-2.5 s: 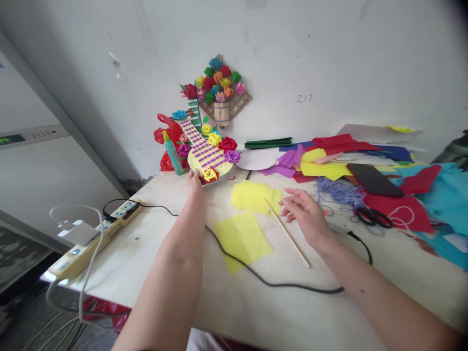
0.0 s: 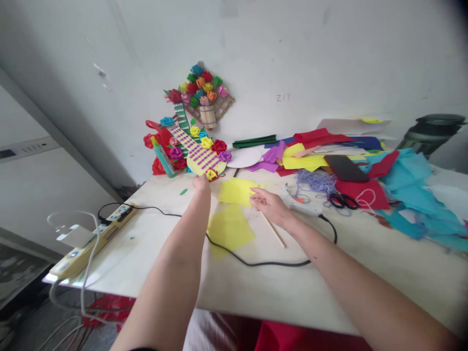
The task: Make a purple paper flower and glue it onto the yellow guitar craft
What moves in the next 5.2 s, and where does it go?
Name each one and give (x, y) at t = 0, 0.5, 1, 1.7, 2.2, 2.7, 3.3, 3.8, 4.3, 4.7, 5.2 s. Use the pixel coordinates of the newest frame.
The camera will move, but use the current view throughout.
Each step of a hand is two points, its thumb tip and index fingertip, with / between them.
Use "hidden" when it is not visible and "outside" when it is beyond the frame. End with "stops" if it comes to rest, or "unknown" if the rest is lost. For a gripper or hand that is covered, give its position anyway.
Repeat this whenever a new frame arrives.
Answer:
white corded glue gun: (304, 208) (304, 208) (304, 208) (291, 207) (285, 178) (214, 187) (204, 178) (176, 188) (175, 192) stops
single yellow crepe paper sheet: (230, 230) (230, 230) (230, 230) (230, 230) (230, 230) (230, 230) (230, 230) (230, 230) (230, 230) (199, 265) (226, 209)
right hand: (251, 202)/(249, 190) (257, 198)/(253, 192) (280, 191)/(278, 191) (302, 208)/(297, 201) (294, 186)/(290, 171) (226, 195)/(224, 176) (214, 188)/(213, 173) (188, 195)/(182, 183) (187, 197)/(188, 196) (200, 239)/(200, 234) (231, 188)/(230, 188)

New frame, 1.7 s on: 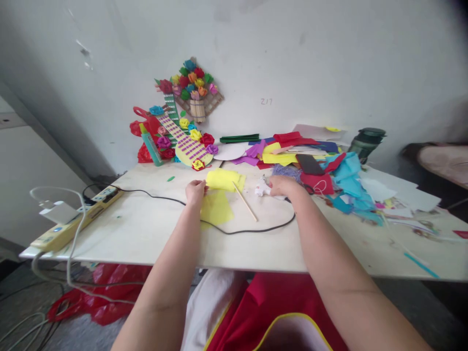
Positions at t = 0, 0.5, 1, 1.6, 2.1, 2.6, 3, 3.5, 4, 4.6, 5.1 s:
white corded glue gun: (263, 189) (259, 166) (201, 169) (192, 163) (165, 173) (165, 176) stops
thin wooden stick: (246, 201) (246, 201) (246, 201) (246, 201) (246, 201) (246, 201) (246, 201) (246, 201) (249, 206) (265, 186) (244, 173)
single yellow crepe paper sheet: (217, 209) (217, 209) (217, 209) (217, 209) (217, 209) (217, 209) (185, 237) (211, 192) (226, 183) (207, 184) (215, 172)
left hand: (205, 182)/(205, 184) (183, 188)/(181, 187) (177, 186)/(176, 183) (179, 169)/(180, 166) unknown
right hand: (273, 193)/(270, 188) (268, 174)/(266, 163) (212, 179)/(211, 163) (201, 174)/(200, 161) (176, 181)/(170, 170) (175, 183)/(176, 182) (186, 217)/(186, 214) (216, 175)/(215, 175) (242, 192)/(246, 195) (258, 181)/(257, 180) (254, 178)/(250, 176)

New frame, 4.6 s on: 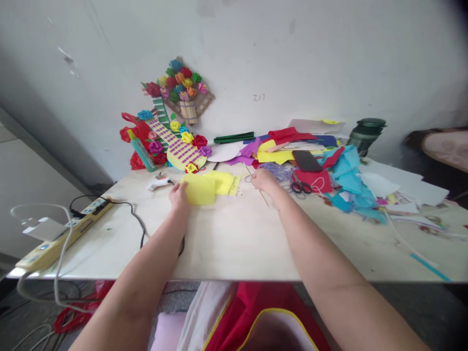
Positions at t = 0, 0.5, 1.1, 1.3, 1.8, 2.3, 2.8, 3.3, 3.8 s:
thin wooden stick: (258, 188) (236, 176) (264, 171) (276, 170) (275, 170) hidden hidden hidden hidden
single yellow crepe paper sheet: (199, 189) (206, 176) (210, 179) (211, 179) (207, 178) (213, 179) (229, 185) (231, 195) (231, 192)
left hand: (185, 183)/(184, 185) (190, 171)/(188, 169) (198, 177)/(199, 171) (198, 176)/(199, 171) (193, 176)/(194, 170) (199, 177)/(200, 171) (214, 181)/(213, 177) (217, 187)/(216, 183) (217, 186)/(214, 184)
right hand: (252, 182)/(252, 181) (248, 179)/(245, 177) (268, 176)/(266, 176) (285, 175)/(282, 173) (275, 175)/(274, 174) (255, 179)/(252, 178) (258, 175)/(254, 176) (254, 173)/(248, 182) (241, 181)/(245, 189)

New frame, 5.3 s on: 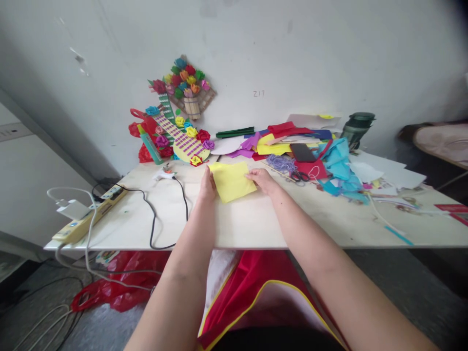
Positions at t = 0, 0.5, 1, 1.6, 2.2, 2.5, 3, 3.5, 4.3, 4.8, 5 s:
single yellow crepe paper sheet: (233, 181) (235, 190) (235, 190) (241, 194) (241, 194) (241, 194) (240, 194) (242, 195) (241, 196) (245, 194) (246, 193)
left hand: (207, 165)/(221, 172) (227, 179)/(226, 183) (229, 180)/(226, 182) (240, 177)/(240, 176) (239, 175)/(238, 177) (238, 175)/(239, 178) (236, 173)/(237, 177) (232, 176)/(240, 174) (235, 185)/(229, 184) stops
right hand: (243, 177)/(246, 178) (243, 179)/(244, 179) (244, 172)/(244, 174) (240, 173)/(242, 171) (238, 174)/(241, 171) (238, 174)/(242, 171) (239, 172)/(239, 168) (236, 174)/(235, 173) (276, 158)/(278, 155) (258, 163)/(259, 170) (256, 160)/(253, 171)

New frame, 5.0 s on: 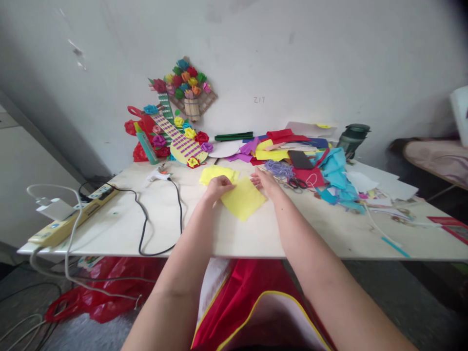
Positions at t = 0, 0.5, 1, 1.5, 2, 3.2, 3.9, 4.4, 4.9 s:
thin wooden stick: (222, 196) (220, 193) (219, 197) (215, 203) (215, 203) (214, 202) (215, 201) hidden hidden
left hand: (234, 187)/(229, 187) (234, 183)/(231, 181) (236, 186)/(231, 188) (232, 183)/(235, 179) (230, 184)/(232, 182) (232, 185)/(232, 178) (235, 186)/(235, 179) (238, 187)/(235, 190) (239, 187)/(235, 190)
right hand: (254, 165)/(252, 176) (243, 185)/(247, 186) (243, 186)/(243, 186) (244, 183)/(242, 179) (248, 183)/(244, 180) (248, 178)/(245, 180) (241, 183)/(246, 187) stops

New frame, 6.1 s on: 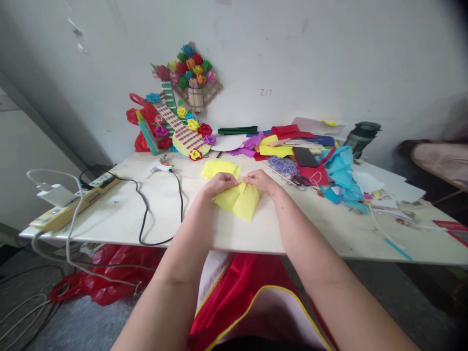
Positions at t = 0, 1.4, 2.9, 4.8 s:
single yellow crepe paper sheet: (239, 200) (241, 188) stops
left hand: (241, 184)/(234, 186) (237, 173)/(231, 178) (234, 171)/(231, 175) (237, 174)/(231, 178)
right hand: (241, 180)/(248, 184) (240, 182)/(239, 177) (241, 173)/(241, 173) (241, 175)/(241, 179)

